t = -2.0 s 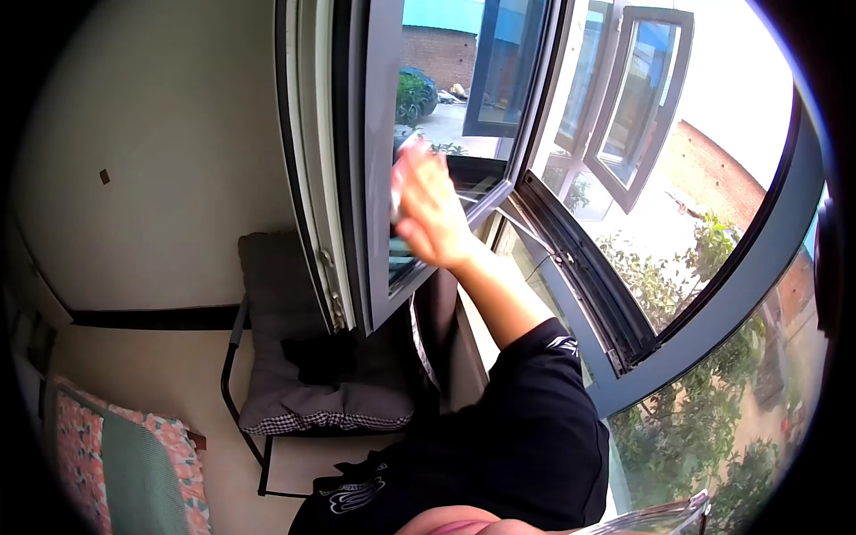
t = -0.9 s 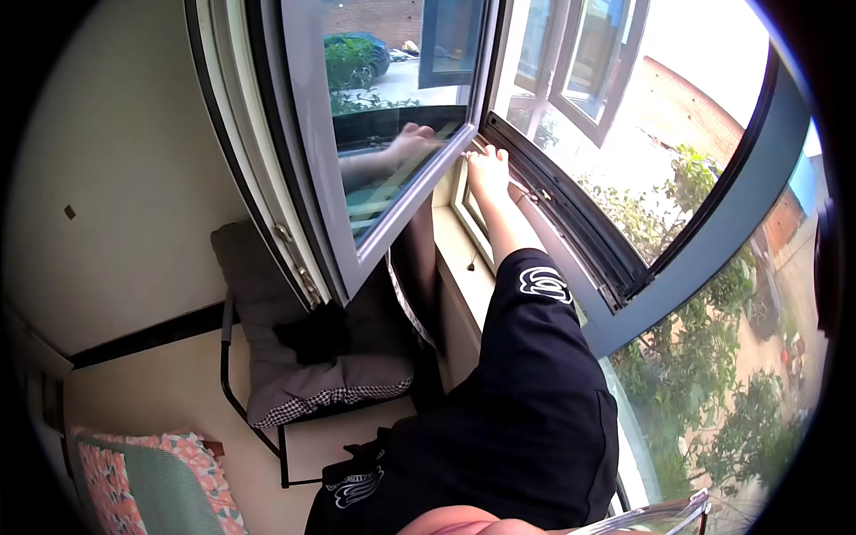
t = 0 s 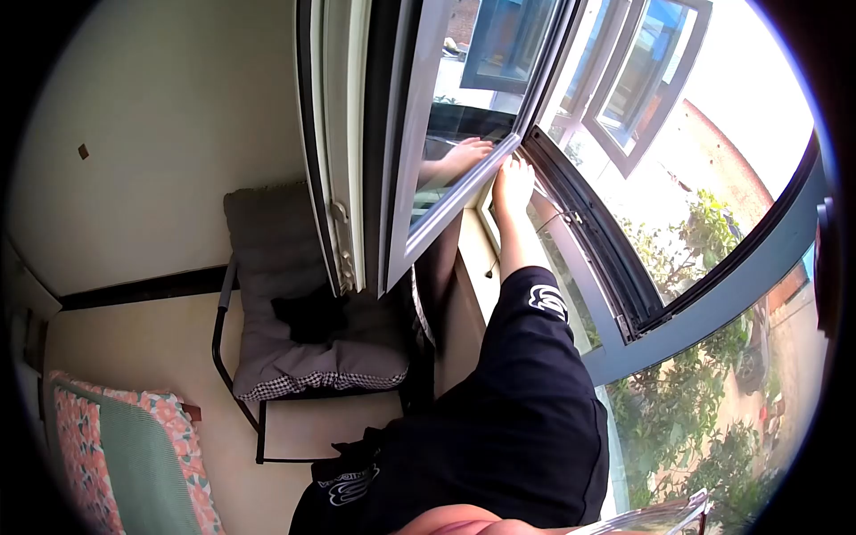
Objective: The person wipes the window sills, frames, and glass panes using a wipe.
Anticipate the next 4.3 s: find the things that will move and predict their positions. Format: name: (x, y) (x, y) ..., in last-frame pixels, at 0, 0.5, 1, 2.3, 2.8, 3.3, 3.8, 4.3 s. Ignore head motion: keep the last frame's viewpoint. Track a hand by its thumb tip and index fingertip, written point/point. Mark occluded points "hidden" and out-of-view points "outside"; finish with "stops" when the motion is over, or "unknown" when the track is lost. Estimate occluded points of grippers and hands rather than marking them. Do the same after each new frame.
crumpled white wipe: (516, 158) (546, 197) (541, 319) (605, 486) (589, 493) (500, 459) (278, 482) (164, 493)
gray-framed window sash: (435, 120) (435, 120) (435, 120) (687, 152) (665, 142) (542, 193) stops
left hand: (485, 163)/(500, 158) (295, 449)/(292, 441) (296, 296)/(310, 258) (592, 353)/(605, 327) (558, 354)/(593, 351) (340, 506)/(329, 497) outside outside
right hand: (505, 166)/(509, 161) (547, 199)/(548, 200) (561, 326)/(551, 310) (612, 492)/(611, 477) (599, 497)/(599, 482) (516, 461)/(500, 446) (285, 480)/(275, 475) (164, 488)/(162, 488)

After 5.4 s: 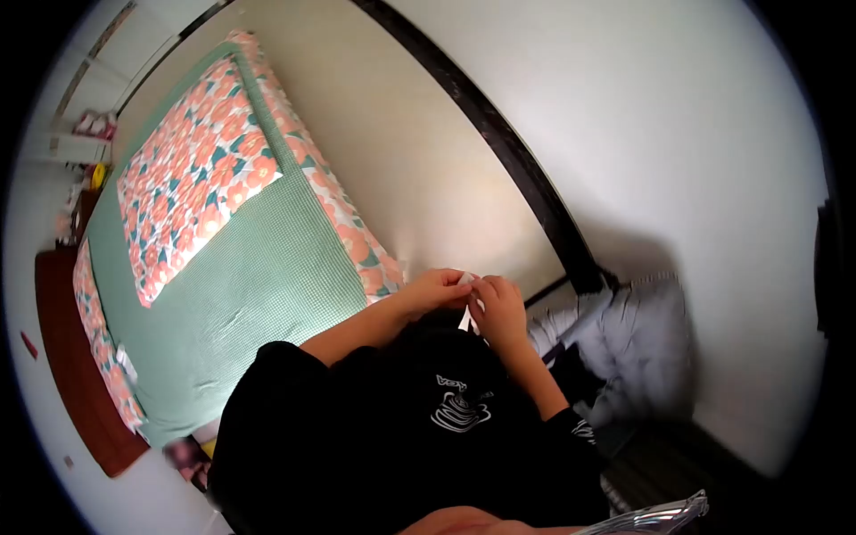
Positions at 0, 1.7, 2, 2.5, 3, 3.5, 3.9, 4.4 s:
crumpled white wipe: (468, 292) hidden hidden hidden (141, 47) (110, 68) (91, 113) (91, 161)
left hand: (468, 285)/(478, 283) (252, 31)/(247, 37) (232, 2)/(230, 5) (240, 48)/(241, 51) (141, 45)/(140, 50) (111, 70)/(111, 73) (87, 113)/(86, 118) (75, 156)/(76, 161)

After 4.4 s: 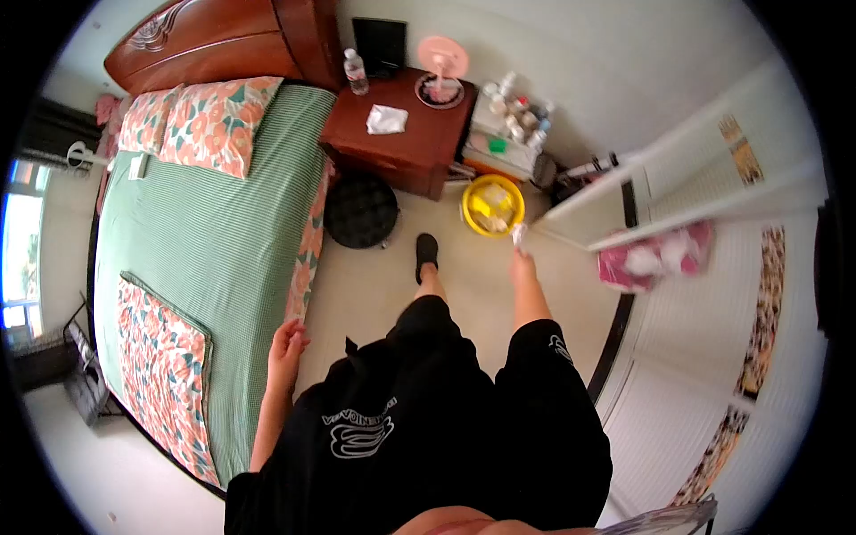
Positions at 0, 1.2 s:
flat white wipe sheet: (387, 120) (374, 106)
left hand: (300, 334)/(299, 319) (325, 182)/(326, 184)
right hand: (511, 246)/(515, 248) (387, 103)/(373, 104)

